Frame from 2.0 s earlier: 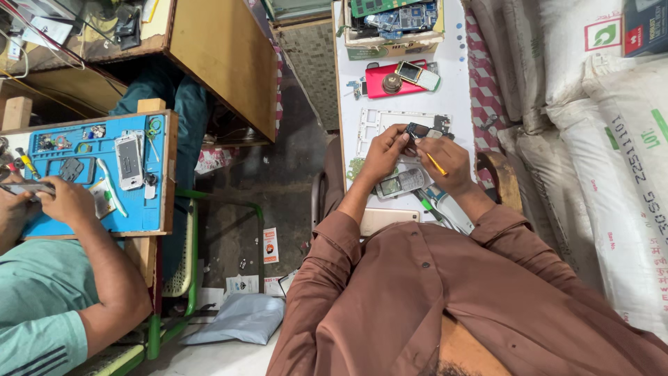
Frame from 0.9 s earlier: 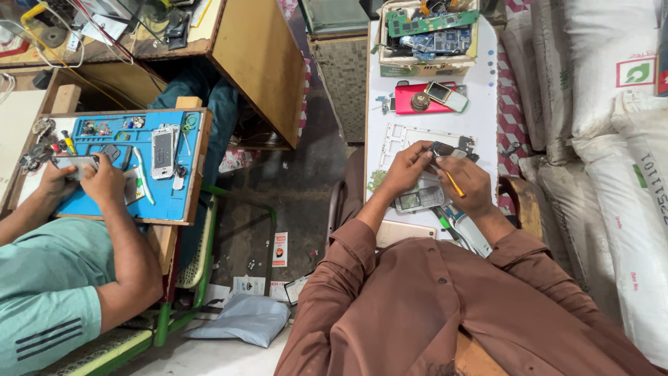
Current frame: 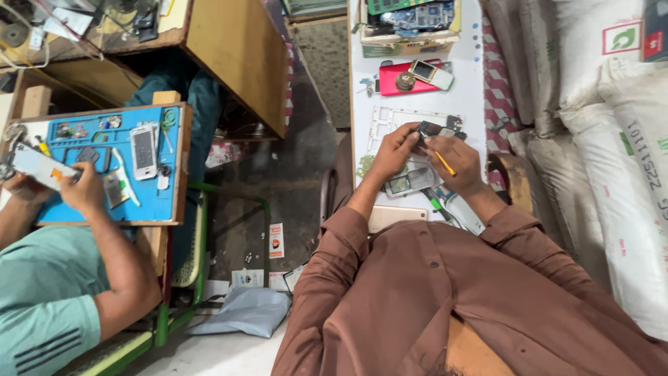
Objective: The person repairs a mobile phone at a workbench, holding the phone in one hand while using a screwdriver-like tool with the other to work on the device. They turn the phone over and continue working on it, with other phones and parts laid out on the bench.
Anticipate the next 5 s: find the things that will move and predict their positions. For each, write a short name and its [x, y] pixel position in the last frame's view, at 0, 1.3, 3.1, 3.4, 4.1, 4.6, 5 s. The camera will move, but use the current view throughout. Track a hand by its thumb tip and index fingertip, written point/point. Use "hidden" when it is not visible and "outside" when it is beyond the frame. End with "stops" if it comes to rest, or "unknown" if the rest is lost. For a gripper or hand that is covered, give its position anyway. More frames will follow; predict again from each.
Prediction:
blue phone circuit board: [434, 131] [435, 135] [408, 178] [385, 178] [343, 179] [375, 184] [383, 189]
white phone back cover: [464, 214] [464, 214] [464, 214] [464, 214] [461, 213] [452, 203] [441, 163]
left hand: [416, 135]/[424, 128] [413, 136]/[423, 125] [378, 173]/[383, 164] [356, 178]/[360, 170] [319, 189]/[326, 181] [347, 190]/[353, 184] [356, 193]/[359, 188]

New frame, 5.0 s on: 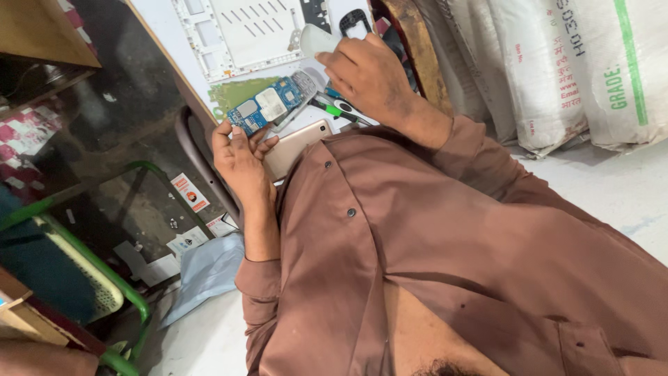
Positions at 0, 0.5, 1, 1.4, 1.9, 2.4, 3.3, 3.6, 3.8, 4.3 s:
blue phone circuit board: [265, 106] [268, 106] [271, 94] [271, 90] [272, 89] [276, 20] outside outside stops
white phone back cover: [317, 44] [332, 56] stops
black cleaning brush: hidden hidden [336, 91] [345, 92] [354, 84] outside outside outside outside outside
left hand: [235, 129]/[235, 118] [238, 126]/[239, 118] [240, 111]/[246, 100] [238, 106]/[243, 94] [242, 104]/[244, 91] [257, 49]/[237, 19] outside outside outside outside
right hand: [328, 74]/[317, 59] [346, 118]/[353, 103] [347, 103]/[351, 91] [355, 102]/[357, 90] [382, 91]/[377, 78] [366, 17]/[359, 0] outside outside outside outside

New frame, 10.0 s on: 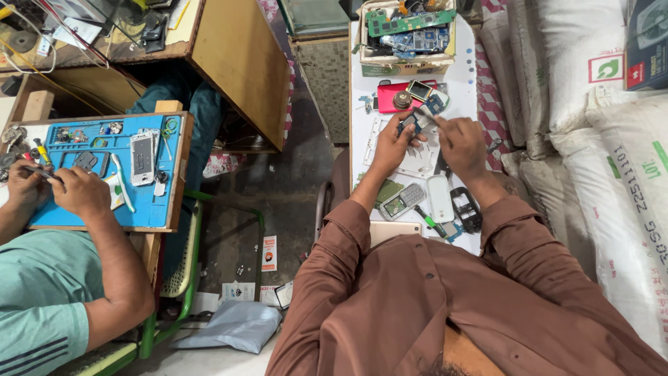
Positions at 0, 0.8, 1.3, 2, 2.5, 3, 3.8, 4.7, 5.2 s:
black cleaning brush: [434, 120] [429, 126] [442, 122] [431, 131] [453, 118] [436, 127] [436, 132] [442, 128] [448, 123]
right hand: [438, 130]/[436, 117] [440, 133]/[436, 121] [445, 130]/[444, 117] [440, 135]/[436, 122] [453, 124]/[454, 110] [443, 133]/[440, 121] [441, 134]/[439, 123] [447, 132]/[444, 119] [449, 130]/[447, 117]

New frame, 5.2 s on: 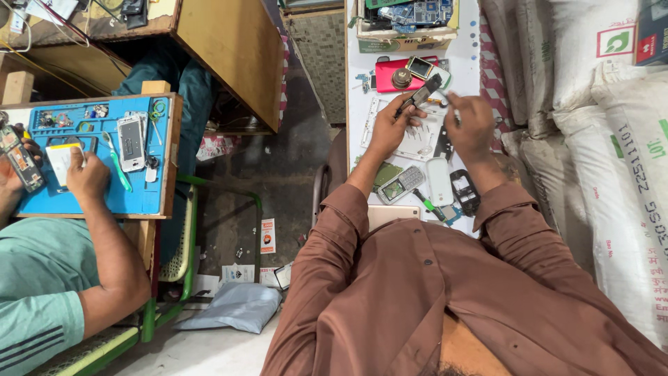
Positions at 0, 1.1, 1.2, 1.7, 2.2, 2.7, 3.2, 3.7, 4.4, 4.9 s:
black cleaning brush: [449, 102] [456, 87] [444, 106] [444, 106] [438, 106] [445, 97] [433, 110] [446, 102] [444, 106] [449, 99]
right hand: [449, 110]/[447, 96] [457, 102]/[459, 88] [449, 110]/[446, 98] [446, 111]/[444, 98] [444, 113]/[442, 100] [447, 110]/[446, 96] [441, 115]/[439, 103] [446, 109]/[446, 96] stops

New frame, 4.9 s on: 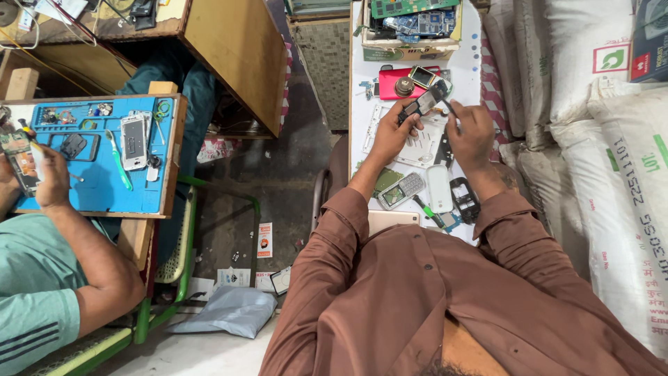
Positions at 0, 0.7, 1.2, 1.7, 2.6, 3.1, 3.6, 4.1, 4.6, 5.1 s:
black cleaning brush: [450, 109] [449, 106] [437, 115] [436, 117] [440, 114] [443, 114] [432, 121] [440, 111] [433, 117] [445, 111]

